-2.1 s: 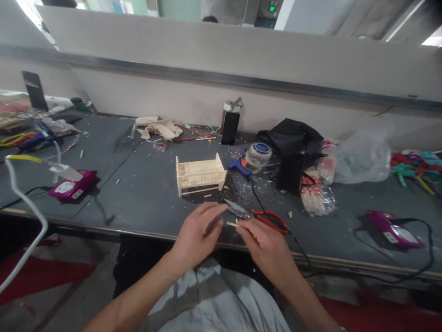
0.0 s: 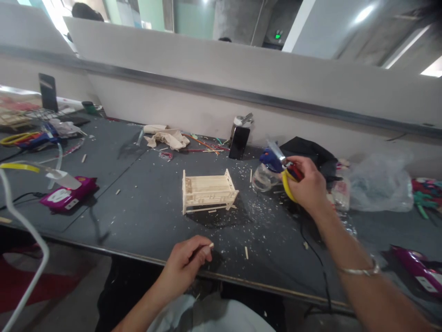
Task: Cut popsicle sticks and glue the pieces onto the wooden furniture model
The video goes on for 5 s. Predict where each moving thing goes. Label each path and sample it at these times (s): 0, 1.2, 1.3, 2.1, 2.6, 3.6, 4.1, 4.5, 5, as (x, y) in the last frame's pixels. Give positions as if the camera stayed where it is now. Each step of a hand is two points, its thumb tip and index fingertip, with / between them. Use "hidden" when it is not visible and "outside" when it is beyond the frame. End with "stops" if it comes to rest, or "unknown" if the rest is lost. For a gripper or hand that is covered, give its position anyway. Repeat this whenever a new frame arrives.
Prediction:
scissors with red and yellow handles: (285, 165) (267, 244) (267, 245) (261, 246) (261, 247) (260, 248) (257, 261) (238, 269) (237, 273)
blue hot glue gun: (271, 160) (278, 169) stops
short wooden stick piece: (211, 245) (183, 211) (185, 209) (190, 200) (189, 200) (187, 195) (209, 229) (210, 257) (209, 261)
left hand: (210, 248)/(214, 254) (185, 217)/(184, 212) (185, 213)/(184, 209) (191, 202)/(191, 205) (189, 201)/(188, 203) (187, 195)/(185, 199) (209, 232)/(211, 235) (209, 264)/(212, 261) (208, 269)/(206, 266)
right hand: (283, 176)/(285, 161) (258, 256)/(264, 236) (258, 255)/(265, 236) (254, 259)/(260, 240) (254, 258)/(259, 240) (254, 259)/(259, 241) (254, 279)/(253, 252) (242, 287)/(232, 262) (236, 292)/(227, 263)

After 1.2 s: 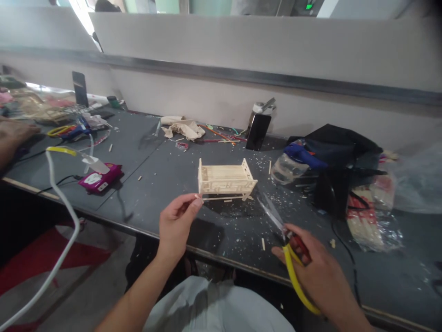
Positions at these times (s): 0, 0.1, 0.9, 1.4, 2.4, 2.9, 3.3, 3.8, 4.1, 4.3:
scissors with red and yellow handles: (287, 236) (286, 237) (280, 238) (279, 239) (278, 240) (275, 252) (255, 255) (253, 260) stops
short wooden stick piece: (199, 196) (201, 195) (206, 187) (205, 186) (203, 181) (225, 214) (227, 240) (226, 245) stops
left hand: (201, 202)/(200, 198) (201, 199)/(200, 195) (207, 188)/(207, 192) (205, 188)/(204, 190) (203, 181)/(201, 186) (226, 217)/(227, 220) (226, 246)/(229, 245) (225, 251)/(222, 249) (225, 252)/(225, 251) (225, 252)/(224, 253)
right hand: (275, 247)/(283, 228) (276, 246)/(284, 228) (271, 250)/(278, 232) (271, 249)/(277, 232) (271, 250)/(277, 233) (271, 269)/(271, 242) (258, 274)/(248, 249) (252, 278)/(243, 250) (258, 268)/(243, 252) (266, 271)/(242, 252)

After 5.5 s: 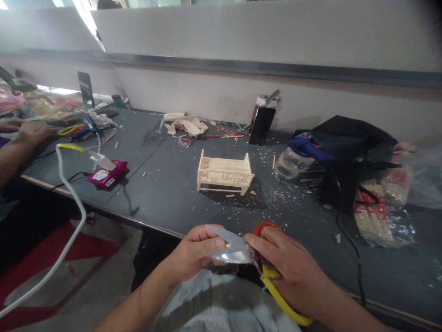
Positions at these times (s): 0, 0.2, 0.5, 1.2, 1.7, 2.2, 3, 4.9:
scissors with red and yellow handles: (253, 255) (255, 257) (258, 253) (253, 255) (257, 257) (268, 229) stops
blue hot glue gun: (309, 149) (309, 149) (309, 149) (309, 149) (309, 149) (309, 149) (331, 138) hidden
short wooden stick piece: (228, 245) (228, 247) (228, 247) (225, 243) (224, 240) (208, 205) (208, 207) (222, 225)
left hand: (224, 242)/(229, 247) (225, 247)/(226, 251) (226, 246)/(229, 256) (226, 243)/(227, 246) (228, 246)/(228, 252) (211, 211)/(210, 208) (207, 207)/(207, 208) (221, 227)/(226, 226)
right hand: (267, 262)/(243, 246) (269, 265)/(245, 248) (270, 259)/(251, 249) (269, 266)/(246, 251) (276, 270)/(254, 253) (290, 241)/(276, 221) (326, 142)/(333, 141) unknown

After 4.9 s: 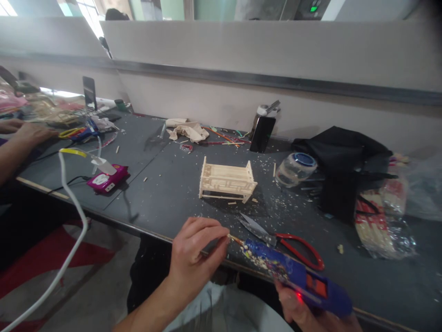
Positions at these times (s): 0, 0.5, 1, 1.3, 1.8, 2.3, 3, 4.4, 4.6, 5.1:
blue hot glue gun: hidden hidden (292, 284) (288, 281) (287, 281) (289, 282) (315, 155) (311, 159) stops
short wooden stick piece: (227, 235) (227, 233) (222, 226) (223, 227) (223, 227) (223, 228) (196, 206) (202, 203) (206, 208) (214, 207)
left hand: (226, 236)/(232, 236) (227, 237)/(227, 237) (222, 224)/(222, 226) (223, 227)/(225, 230) (222, 228)/(223, 228) (224, 226)/(225, 229) (196, 209)/(196, 207) (202, 206)/(202, 208) (205, 211)/(202, 212) (202, 199)/(201, 193)

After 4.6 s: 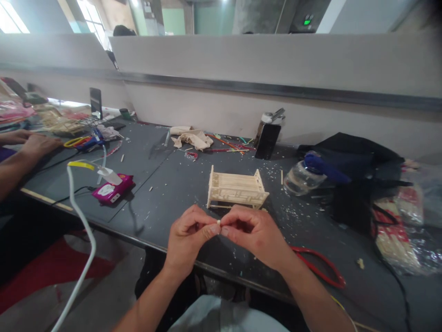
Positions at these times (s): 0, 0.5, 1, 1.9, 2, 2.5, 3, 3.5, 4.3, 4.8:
wooden stick furniture model: (237, 190) (237, 190) (241, 190) stops
short wooden stick piece: (219, 222) (228, 221) (235, 207) (232, 210) (232, 210) (234, 210) (235, 212) (234, 210) (229, 207) (231, 207)
left hand: (218, 225)/(215, 227) (214, 212)/(212, 205) (219, 200)/(224, 196) (222, 214)/(233, 211) (221, 214)/(233, 211) (231, 208)/(232, 208) (228, 208)/(231, 207) (228, 208)/(232, 209) stops
right hand: (221, 230)/(220, 231) (230, 225)/(229, 226) (239, 207)/(236, 210) (236, 212)/(234, 214) (236, 212)/(234, 213) (235, 212)/(234, 213) (239, 216)/(237, 213) (239, 215)/(237, 212) (235, 204)/(230, 202) (238, 209)/(235, 202)

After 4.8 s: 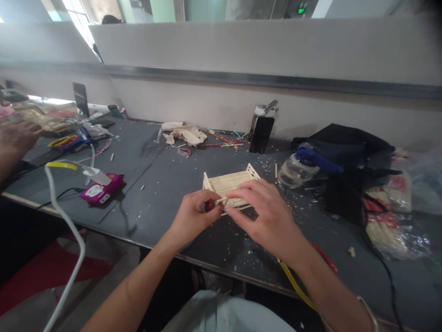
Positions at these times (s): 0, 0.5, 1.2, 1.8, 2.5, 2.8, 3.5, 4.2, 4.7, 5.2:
scissors with red and yellow handles: (282, 261) (282, 261) (282, 261) (287, 262) (273, 281) (268, 276) (267, 272) (267, 273) (280, 265) hidden
short wooden stick piece: (222, 203) (229, 220) (241, 252) (236, 244) (242, 257) (240, 258) (239, 257) (237, 258) (236, 255) (222, 246)
left hand: (220, 206)/(222, 207) (212, 210)/(214, 196) (245, 259)/(242, 259) (238, 251)/(241, 240) (244, 263)/(240, 256) (244, 266)/(237, 258) (244, 263)/(238, 259) (240, 263)/(236, 260) (236, 256)/(238, 262) (222, 242)/(225, 252)
right hand: (229, 205)/(226, 198) (239, 211)/(237, 211) (275, 279)/(271, 247) (306, 286)/(295, 251) (272, 297)/(262, 270) (276, 293)/(257, 261) (286, 296)/(253, 262) (280, 284)/(254, 256) (291, 276)/(267, 251) unknown

